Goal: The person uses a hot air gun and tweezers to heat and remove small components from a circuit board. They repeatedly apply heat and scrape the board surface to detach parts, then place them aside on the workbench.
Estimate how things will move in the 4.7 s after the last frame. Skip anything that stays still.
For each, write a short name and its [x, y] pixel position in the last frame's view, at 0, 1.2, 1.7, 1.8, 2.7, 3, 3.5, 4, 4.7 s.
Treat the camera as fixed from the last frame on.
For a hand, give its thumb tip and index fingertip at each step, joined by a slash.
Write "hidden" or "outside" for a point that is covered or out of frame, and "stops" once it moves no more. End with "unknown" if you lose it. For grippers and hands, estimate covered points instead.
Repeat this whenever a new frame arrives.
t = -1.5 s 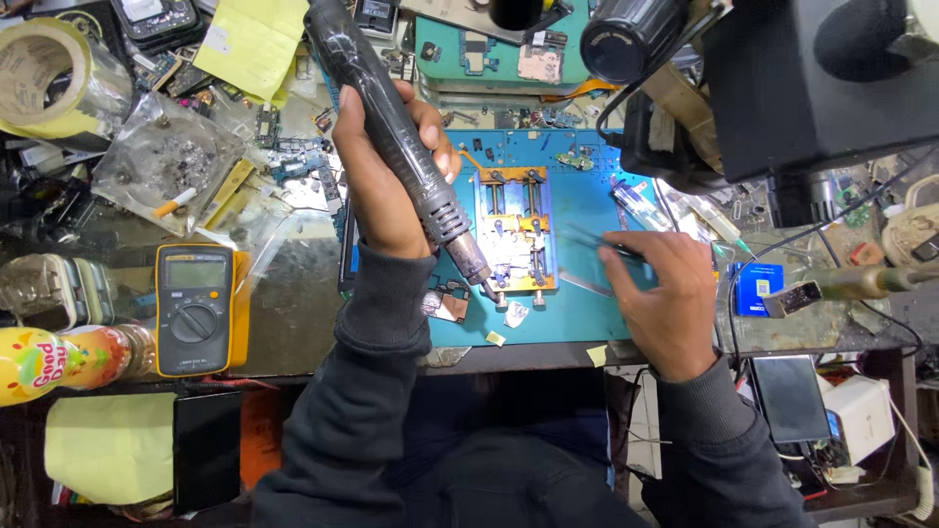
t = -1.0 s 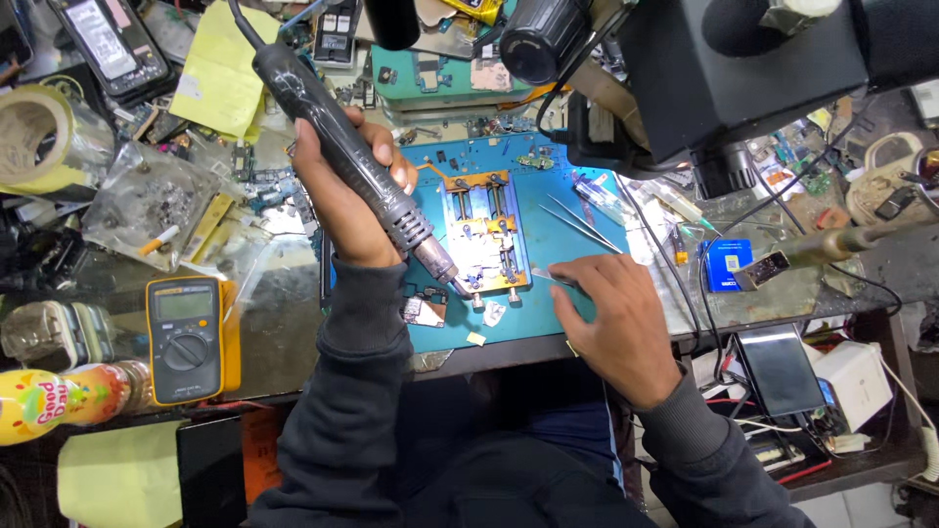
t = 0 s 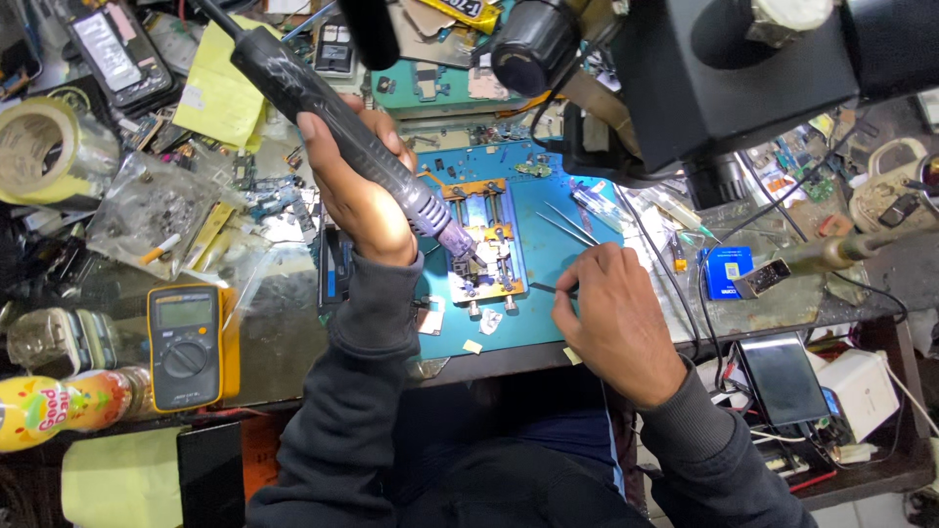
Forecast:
black hot air gun: [352, 144] [381, 141] [387, 139] [387, 140] [383, 138] [393, 139] [380, 139] [385, 137] [400, 142]
thin flat metal blade: [547, 287] [551, 259] [556, 250] [556, 248] [540, 248] stops
left hand: [306, 126]/[364, 110] [356, 135]/[394, 111] [372, 129]/[400, 108] [373, 130]/[397, 107] [370, 135]/[389, 99] [377, 137]/[391, 105] [368, 135]/[386, 101] [370, 133]/[395, 106] [383, 136]/[399, 105]
right hand: [567, 294]/[569, 289] [567, 274]/[562, 262] [566, 266]/[566, 256] [567, 267]/[566, 254] [558, 266]/[550, 249] stops

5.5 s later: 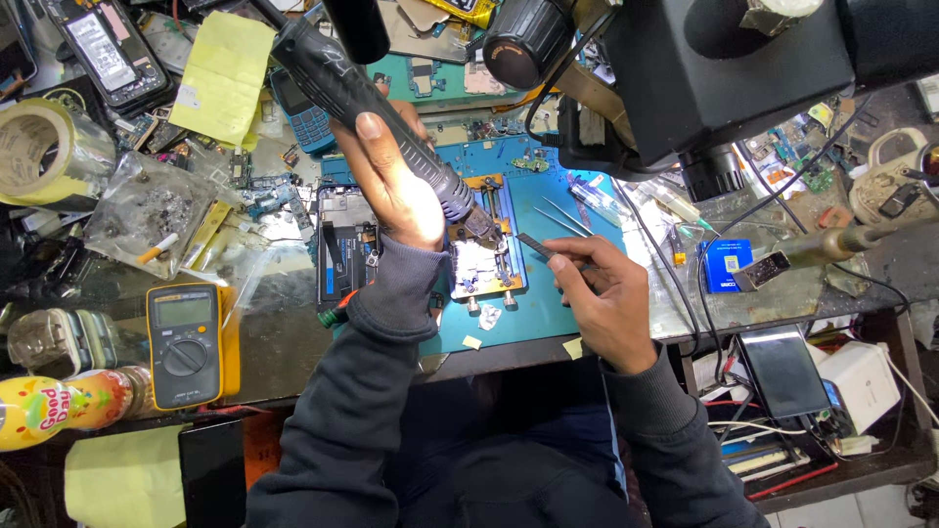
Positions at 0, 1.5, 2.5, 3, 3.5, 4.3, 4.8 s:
black hot air gun: [381, 132] [389, 134] [360, 128] [334, 135] [339, 137] [365, 133] [378, 140]
thin flat metal blade: [534, 245] [535, 246] [582, 232] [546, 229] [557, 215] [586, 234] [544, 265]
left hand: [366, 124]/[373, 83] [379, 125]/[389, 94] [340, 120]/[374, 88] [289, 113]/[350, 89] [299, 113]/[358, 90] [341, 132]/[381, 103] [349, 137]/[386, 100]
right hand: [555, 260]/[546, 249] [556, 259]/[547, 248] [570, 268]/[574, 242] [445, 306]/[529, 241] [484, 307]/[542, 230] [594, 268]/[586, 259] [559, 289]/[556, 270]

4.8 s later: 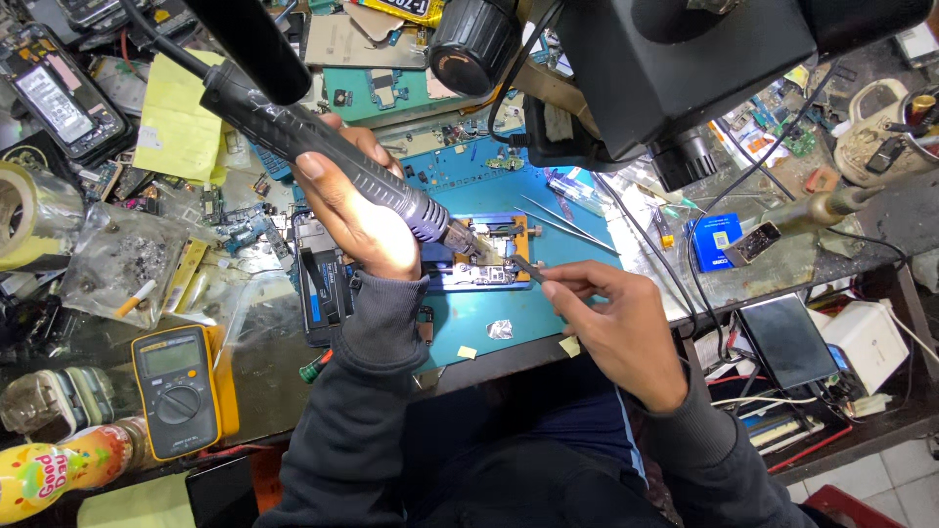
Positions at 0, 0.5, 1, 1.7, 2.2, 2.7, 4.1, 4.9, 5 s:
black hot air gun: [337, 164] [353, 162] [353, 161] [353, 160] [354, 156] [361, 154] [369, 151] stops
left hand: [306, 166]/[340, 121] [327, 163]/[357, 117] [322, 160]/[354, 119] [324, 160]/[358, 120] [327, 158]/[356, 118] [329, 154]/[366, 116] [336, 146]/[369, 111] stops
right hand: [546, 292]/[541, 272] [551, 284]/[542, 266] [549, 279]/[539, 265] [552, 275]/[544, 265] [552, 272]/[542, 258] [550, 272]/[548, 256] [551, 270]/[541, 263] [553, 273]/[559, 252] [554, 270]/[562, 251]

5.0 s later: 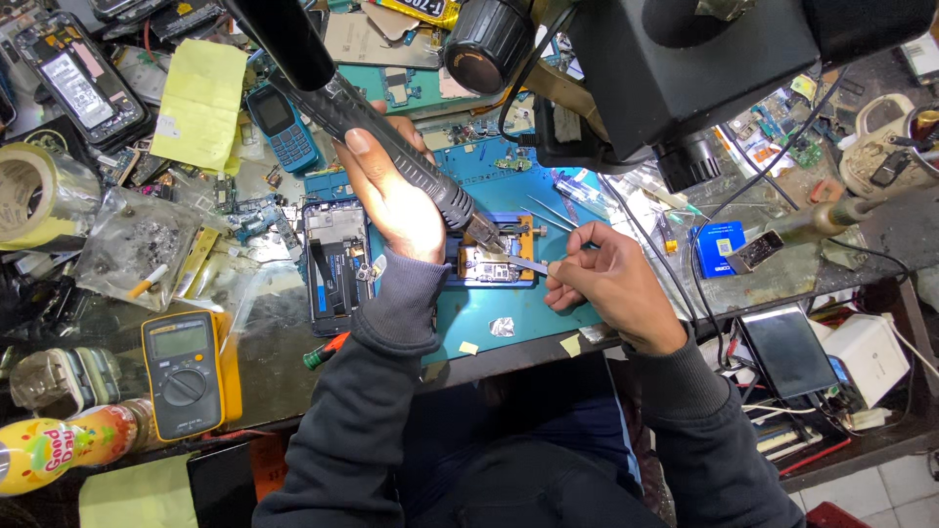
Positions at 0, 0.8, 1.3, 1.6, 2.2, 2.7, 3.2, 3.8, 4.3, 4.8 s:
black hot air gun: [381, 147] [380, 148] [364, 150] [363, 145] [357, 150] [371, 148] [377, 143] [368, 148] [361, 148] [359, 147]
left hand: [353, 138]/[384, 106] [352, 135]/[382, 106] [332, 151]/[365, 111] [330, 150]/[365, 110] [321, 152]/[354, 111] [343, 147]/[372, 110] [344, 141]/[369, 103] [344, 151]/[367, 113] [334, 150]/[362, 110] [334, 152]/[363, 113]
right hand: [557, 271]/[565, 252] [556, 272]/[564, 256] [556, 271]/[565, 254] [556, 270]/[564, 255] [555, 269]/[564, 255] [553, 267]/[562, 255] [551, 266]/[563, 256] [563, 270]/[558, 255] [553, 266]/[546, 252] [552, 265]/[544, 253]

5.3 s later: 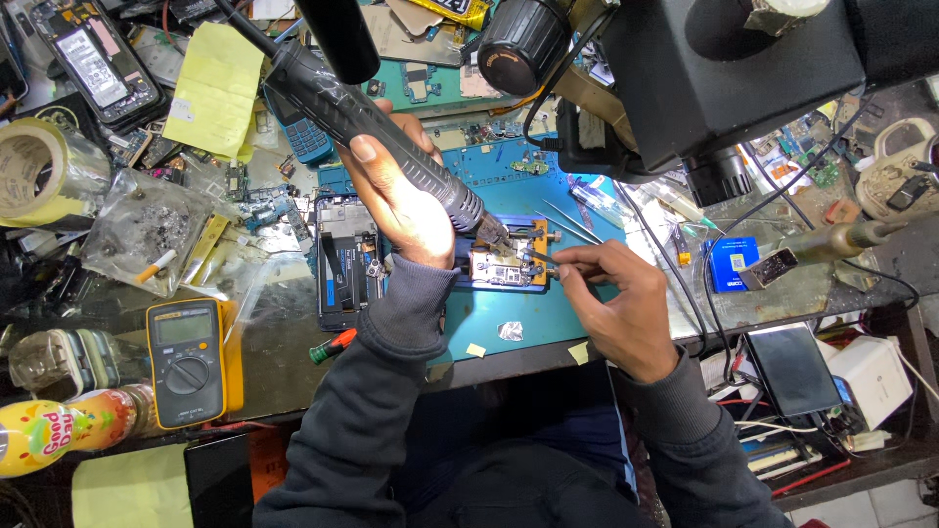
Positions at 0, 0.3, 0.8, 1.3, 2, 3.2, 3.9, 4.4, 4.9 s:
black hot air gun: [381, 142] [382, 141] [401, 155] [418, 158] [412, 158] stops
left hand: [358, 146]/[389, 108] [356, 144]/[388, 107] [366, 161]/[406, 107] [399, 167]/[410, 107] stops
right hand: [566, 265]/[556, 255] [566, 267]/[556, 254] [574, 280]/[565, 266] [564, 279]/[557, 266] [565, 281]/[561, 268] [569, 277]/[560, 268] [566, 277]/[567, 257] [566, 278]/[572, 264] [564, 285]/[559, 273]

